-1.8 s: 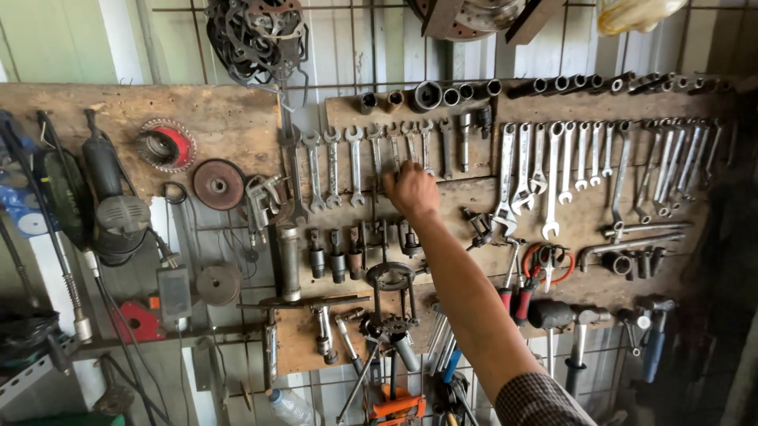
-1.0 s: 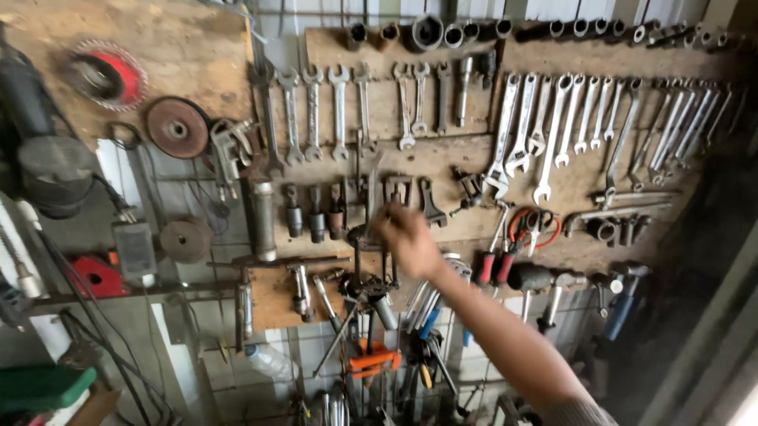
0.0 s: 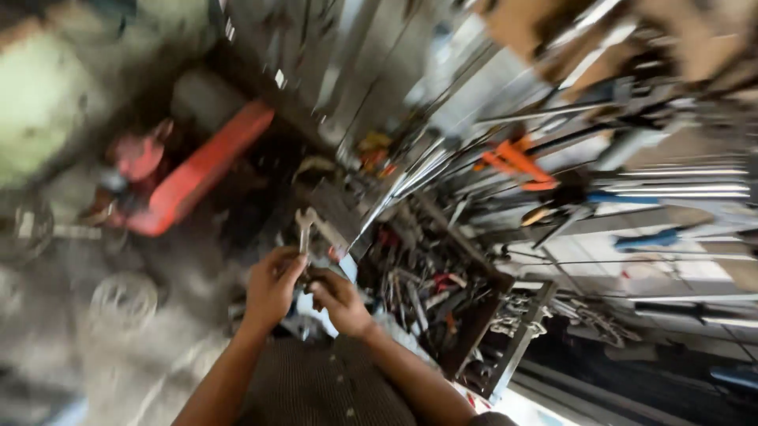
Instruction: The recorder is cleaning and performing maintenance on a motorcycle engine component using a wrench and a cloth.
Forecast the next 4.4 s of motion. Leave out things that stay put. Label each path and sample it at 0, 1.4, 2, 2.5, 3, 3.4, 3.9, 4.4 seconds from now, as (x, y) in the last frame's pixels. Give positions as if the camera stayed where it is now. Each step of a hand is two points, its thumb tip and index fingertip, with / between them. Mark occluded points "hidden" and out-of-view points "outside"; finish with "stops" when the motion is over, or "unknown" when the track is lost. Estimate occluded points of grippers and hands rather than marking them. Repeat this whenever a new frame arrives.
silver open-end wrench: (304, 246) (215, 311) (226, 317) (234, 322) (305, 337) (317, 336) (327, 341) (332, 354)
dark blue cloth: hidden (257, 288) (266, 313) (280, 317) (325, 346) (342, 356) (313, 366) (339, 361)
left hand: (301, 259)/(303, 255) (214, 317)/(218, 316) (227, 323)/(226, 322) (234, 330)/(234, 328) (301, 344)/(305, 344) (315, 344)/(317, 346) (326, 350)/(327, 348) (331, 363)/(332, 358)
right hand: (314, 286)/(310, 280) (298, 354)/(301, 354) (273, 345)/(279, 344) (293, 335)/(288, 326) (328, 351)/(327, 340) (335, 368)/(344, 355) (310, 359)/(296, 366) (347, 355)/(331, 350)

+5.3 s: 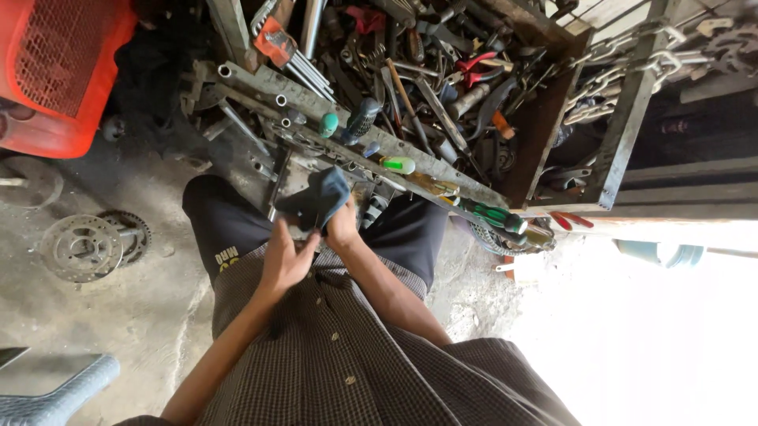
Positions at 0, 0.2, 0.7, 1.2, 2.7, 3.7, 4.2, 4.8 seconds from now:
silver open-end wrench: (316, 231) (317, 235) (313, 217) (307, 208) (300, 214) (298, 204) (296, 199) (288, 196)
dark blue cloth: (317, 199) (328, 196) (327, 199) (324, 188) (307, 216) (321, 213) (319, 227) (314, 227)
left hand: (315, 233)/(297, 219) (319, 240)/(311, 236) (295, 233)/(295, 240) (297, 219)/(310, 236) (286, 227)/(296, 259) (307, 193)/(301, 190) (275, 184)/(278, 177) (291, 193)/(299, 192)
right hand: (328, 185)/(318, 179) (332, 178)/(320, 176) (353, 161)/(307, 156) (320, 175)/(308, 165) (310, 230)/(303, 211) (315, 218)/(309, 211) (312, 236)/(306, 231) (313, 237)/(305, 223)

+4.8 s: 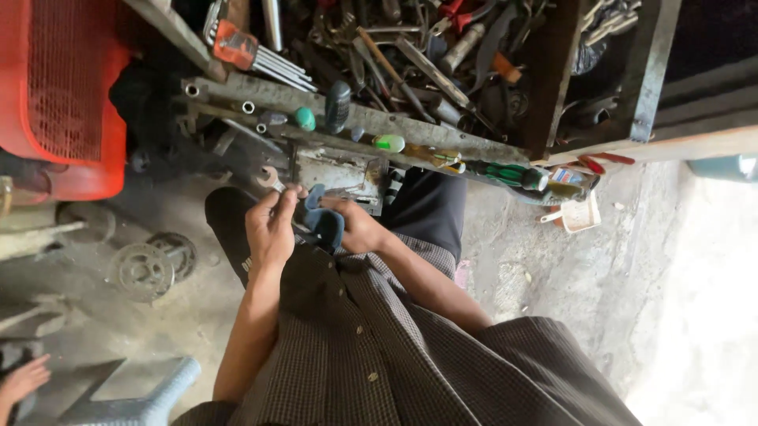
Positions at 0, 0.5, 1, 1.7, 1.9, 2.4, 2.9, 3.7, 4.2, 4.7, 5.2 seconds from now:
silver open-end wrench: (290, 198) (294, 199) (298, 201) (259, 201) (268, 194) (289, 191) (291, 190) (275, 186) (262, 181) (260, 190) (268, 195)
dark blue cloth: (322, 224) (339, 236) (351, 226) (337, 215) (329, 208) (341, 201) (342, 206) (331, 199) (314, 198) (317, 210) (347, 204)
left hand: (292, 194)/(300, 192) (311, 206)/(317, 208) (297, 198)/(306, 190) (261, 198)/(262, 187) (272, 192)/(273, 183) (287, 187)/(293, 181) (303, 189)/(310, 185) (279, 189)/(274, 178) (261, 179)/(254, 172) (257, 189)/(253, 183) (265, 191)/(263, 187)
right hand: (324, 234)/(313, 222) (336, 246)/(327, 230) (358, 200)/(344, 207) (344, 186)/(327, 187) (335, 195)/(316, 196) (348, 185)/(334, 183) (344, 202)/(331, 192) (333, 191)/(320, 191) (315, 190)/(307, 186) (315, 199)/(308, 197) (352, 196)/(343, 195)

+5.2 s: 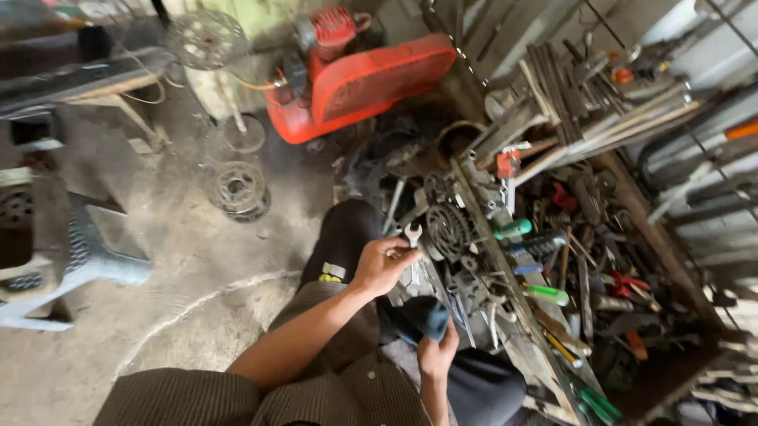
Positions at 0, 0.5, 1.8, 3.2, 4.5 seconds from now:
silver open-end wrench: (413, 259) (419, 287) (444, 323) (422, 292) (411, 300)
dark blue cloth: (420, 318) (402, 327) (420, 316) (442, 341) (396, 324)
left hand: (418, 257)/(415, 253) (420, 294)/(419, 291) (411, 319)/(403, 341) (417, 273)/(413, 269) (413, 294)/(416, 285)
right hand: (431, 318)/(425, 311) (405, 339)/(401, 322) (422, 330)/(417, 331) (470, 350)/(451, 320) (400, 331)/(393, 326)

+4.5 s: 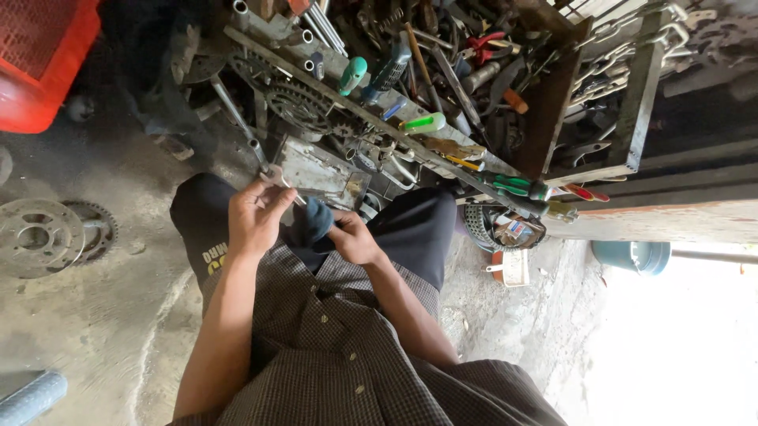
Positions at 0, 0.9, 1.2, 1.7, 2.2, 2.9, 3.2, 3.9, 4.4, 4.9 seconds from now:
silver open-end wrench: (297, 198) (301, 198) (299, 199) (286, 192) (312, 205) (305, 197) (302, 196) (287, 186) (290, 193) (292, 191)
dark blue cloth: (310, 224) (316, 227) (321, 215) (339, 208) (325, 219) (317, 224) (317, 216) (329, 212) (327, 211) (333, 201)
left hand: (293, 192)/(289, 179) (308, 202)/(306, 194) (305, 198)/(300, 193) (291, 190)/(285, 188) (312, 200)/(309, 195) (310, 200)/(307, 192) (309, 198)/(304, 197) (289, 186)/(282, 184) (290, 191)/(275, 185) (290, 190)/(275, 185)
right hand: (319, 226)/(310, 226) (324, 229)/(313, 225) (330, 219)/(320, 222) (357, 213)/(338, 198) (328, 228)/(321, 223) (321, 234)/(311, 230) (324, 225)/(315, 225) (343, 212)/(327, 198) (340, 205)/(331, 199) (345, 206)/(335, 191)

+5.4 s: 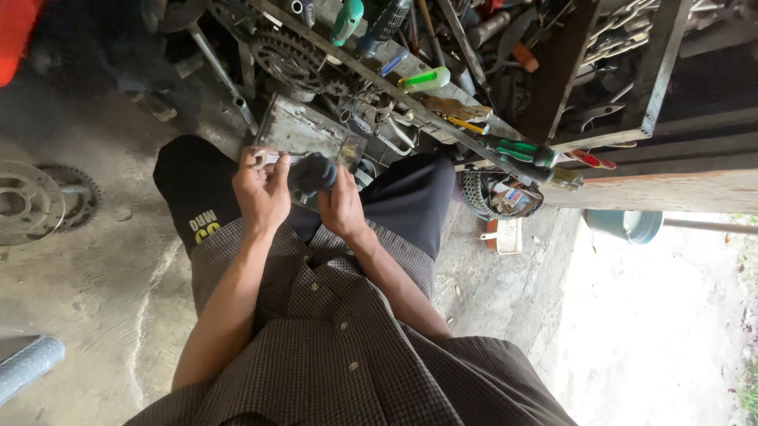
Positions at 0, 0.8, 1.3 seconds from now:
silver open-end wrench: (288, 159) (280, 167) (262, 164)
dark blue cloth: (311, 175) (323, 181) (337, 189)
left hand: (286, 156)/(276, 156) (282, 167)/(280, 159) (262, 159)/(260, 156)
right hand: (323, 188)/(330, 168) (319, 187)/(319, 173) (339, 181)/(334, 176)

